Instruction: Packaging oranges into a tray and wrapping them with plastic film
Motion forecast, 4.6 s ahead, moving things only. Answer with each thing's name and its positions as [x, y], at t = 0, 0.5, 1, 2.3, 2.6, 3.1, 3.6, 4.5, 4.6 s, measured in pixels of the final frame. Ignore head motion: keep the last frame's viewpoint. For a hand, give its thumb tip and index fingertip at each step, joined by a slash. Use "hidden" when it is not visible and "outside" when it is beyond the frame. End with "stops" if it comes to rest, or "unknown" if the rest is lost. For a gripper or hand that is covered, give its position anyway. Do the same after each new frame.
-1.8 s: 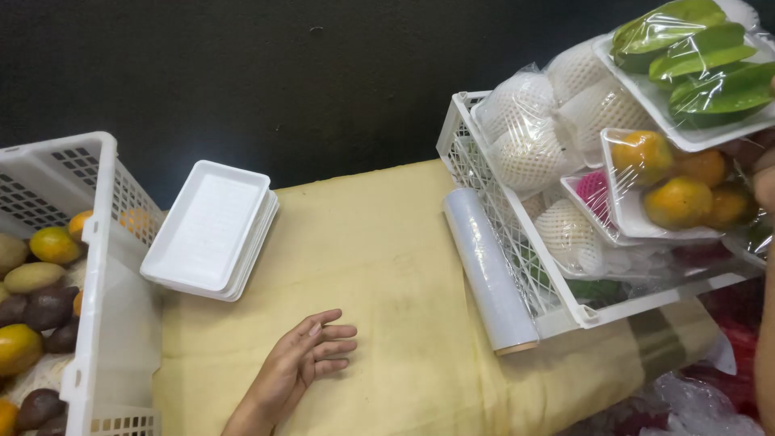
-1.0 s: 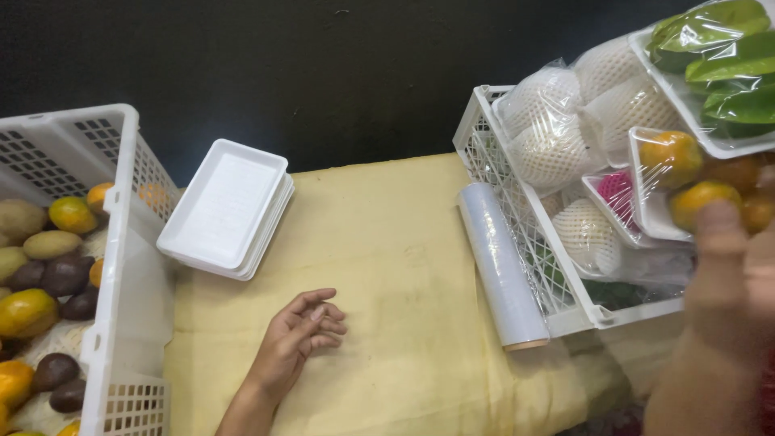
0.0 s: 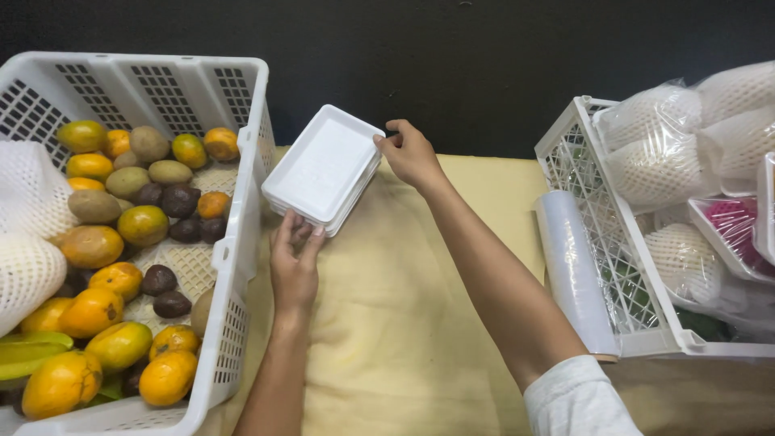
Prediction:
white foam tray: [323, 162] [322, 163] [331, 151] [421, 278] [422, 292] stops
stack of white foam trays: [327, 176] [327, 179] [334, 165] stops
left hand: [323, 230]/[289, 210] [319, 225]/[284, 205] [285, 184]/[281, 176] [366, 306]/[364, 295] [368, 312]/[365, 316] [372, 316]/[367, 314] unknown
right hand: [377, 139]/[389, 126] [378, 149]/[384, 146] [385, 159]/[393, 162] [479, 307]/[489, 322] [480, 313]/[488, 326] [481, 312]/[484, 314] [486, 311]/[487, 304] stops

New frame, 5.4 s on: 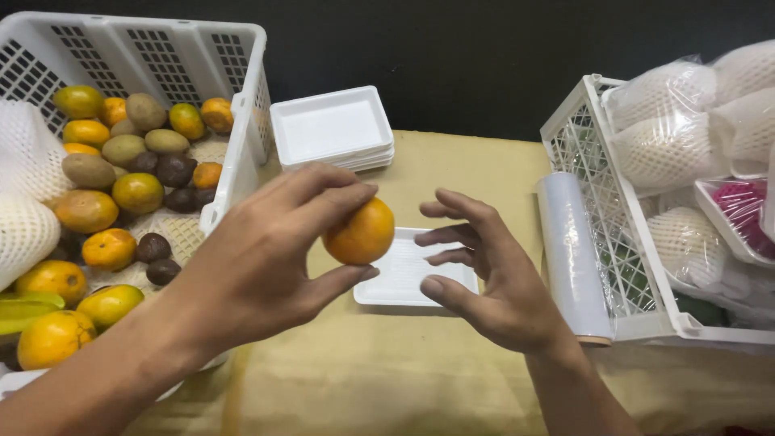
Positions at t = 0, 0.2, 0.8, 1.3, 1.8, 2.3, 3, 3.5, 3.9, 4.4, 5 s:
bright orange tangerine: [358, 230] [378, 237] [387, 242] [382, 245] [378, 247] [380, 249] [380, 249] [380, 249] [383, 248] stops
greenish tangerine: [111, 306] [111, 306] [111, 306] [111, 306] [113, 305] [109, 284] [277, 282] [418, 256] [433, 242] stops
left hand: [370, 267]/[372, 189] [387, 270]/[393, 201] [139, 206]/[116, 168] [121, 279]/[115, 242] [125, 319]/[126, 279] [123, 299]/[120, 258] [277, 333]/[250, 227] [430, 282]/[409, 222] [388, 280]/[382, 222] [389, 264]/[379, 219] [397, 288]/[379, 228]
right hand: [428, 284]/[440, 200] [392, 267]/[388, 203] [378, 262]/[393, 229] [376, 266]/[390, 233] [375, 271]/[385, 234] [384, 264]/[399, 222] [404, 288]/[419, 208] [406, 281]/[415, 219] [426, 265]/[435, 217] [417, 269]/[426, 224] [417, 269]/[426, 222]

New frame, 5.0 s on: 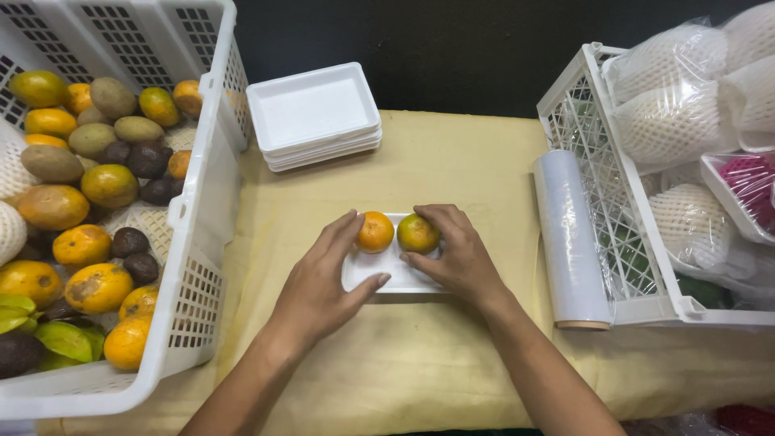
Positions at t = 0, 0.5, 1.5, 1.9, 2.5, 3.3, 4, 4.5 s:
blemished yellow-orange tangerine: [98, 288] [98, 288] [102, 291] [84, 238] [189, 177] [409, 199] [451, 262] [453, 259]
left hand: [384, 282]/[364, 218] [98, 290]/[97, 231] [103, 317]/[119, 266] [104, 261]/[88, 203] [204, 213]/[183, 132] [360, 315]/[342, 242] [412, 258]/[428, 215] [416, 256]/[424, 212]
right hand: [407, 259]/[416, 209] [405, 259]/[416, 209] [415, 241]/[428, 204] [419, 234]/[432, 188] [213, 239]/[196, 133] [394, 235]/[406, 165] [444, 288]/[454, 238] [442, 285]/[460, 241]

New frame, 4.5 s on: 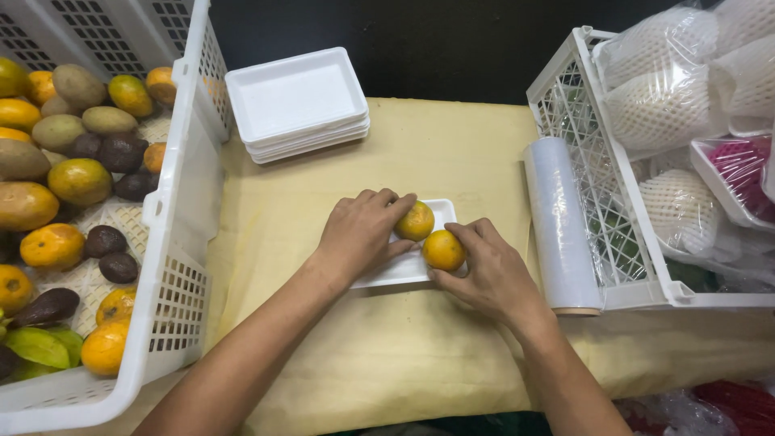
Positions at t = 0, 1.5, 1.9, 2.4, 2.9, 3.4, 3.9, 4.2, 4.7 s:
round orange tangerine: [107, 348] [107, 348] [106, 352] [99, 341] [99, 182] [303, 250] [411, 231] [398, 248] [386, 260]
left hand: [406, 247]/[412, 202] [125, 311]/[110, 306] [134, 347]/[100, 327] [113, 363]/[114, 322] [141, 236]/[78, 147] [344, 289]/[291, 212] [364, 249]/[350, 197] [365, 250]/[357, 206] [365, 245]/[354, 205]
right hand: [433, 276]/[450, 231] [435, 295]/[446, 229] [435, 293]/[447, 225] [427, 271]/[444, 205] [301, 264]/[297, 163] [297, 292]/[290, 211] [401, 262]/[408, 204] [388, 276]/[392, 224] [382, 284]/[380, 243]

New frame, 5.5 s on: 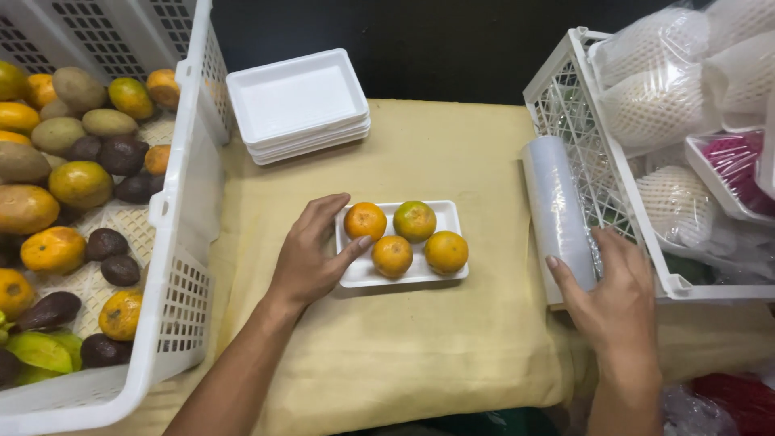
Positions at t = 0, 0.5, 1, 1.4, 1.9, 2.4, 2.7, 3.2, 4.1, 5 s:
roll of plastic film: [559, 222] [544, 219] [540, 223] [555, 221] [489, 243] [470, 247] [467, 259] [476, 258] [477, 256] [506, 240]
left hand: [366, 239]/[349, 199] [500, 325]/[492, 266] [593, 305]/[536, 247] [560, 335]/[530, 250] [449, 200]/[432, 169] [380, 173]/[387, 185] [362, 176]/[369, 190] [325, 152]/[336, 165] [235, 144]/[248, 158] [230, 129]/[235, 140]
right hand: [555, 262]/[592, 229] [564, 247]/[574, 219] [553, 226]/[537, 219] [579, 244]/[565, 221] [515, 297]/[516, 227] [478, 300]/[483, 235] [455, 309]/[474, 244] [455, 307]/[468, 248] [461, 288]/[466, 245] [501, 248]/[490, 232]

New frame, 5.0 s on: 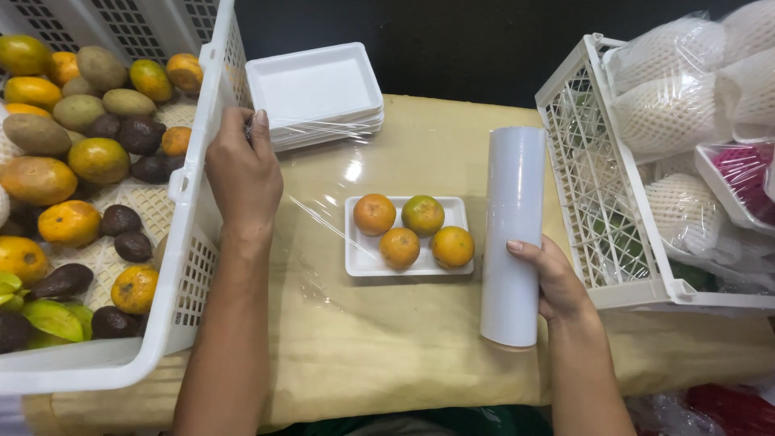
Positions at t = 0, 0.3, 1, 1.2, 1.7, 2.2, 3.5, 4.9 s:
bright orange tangerine: [374, 214] [374, 214] [374, 214] [374, 214] [374, 214] [374, 214] [376, 214] [359, 221]
blemished yellow-orange tangerine: [452, 247] [452, 247] [452, 247] [452, 247] [452, 247] [452, 247] [454, 247] [463, 261]
round orange tangerine: [400, 248] [400, 248] [400, 248] [400, 248] [400, 248] [400, 248] [401, 248] [391, 262]
roll of plastic film: [513, 236] [510, 236] [514, 237] [515, 239] [515, 241] [515, 240] [506, 248] [532, 254]
left hand: [253, 110]/[256, 123] [264, 110]/[262, 119] [281, 133]/[269, 137] [280, 135]/[261, 136] [333, 240]/[322, 231] [306, 290]/[288, 270] [387, 225]/[352, 227] [384, 234]/[386, 216]
right hand: [509, 244]/[498, 229] [505, 231]/[495, 222] [508, 234]/[501, 218] [506, 233]/[499, 223] [509, 233]/[501, 222] [513, 237]/[504, 220] [508, 245]/[495, 232] [530, 254]/[511, 230]

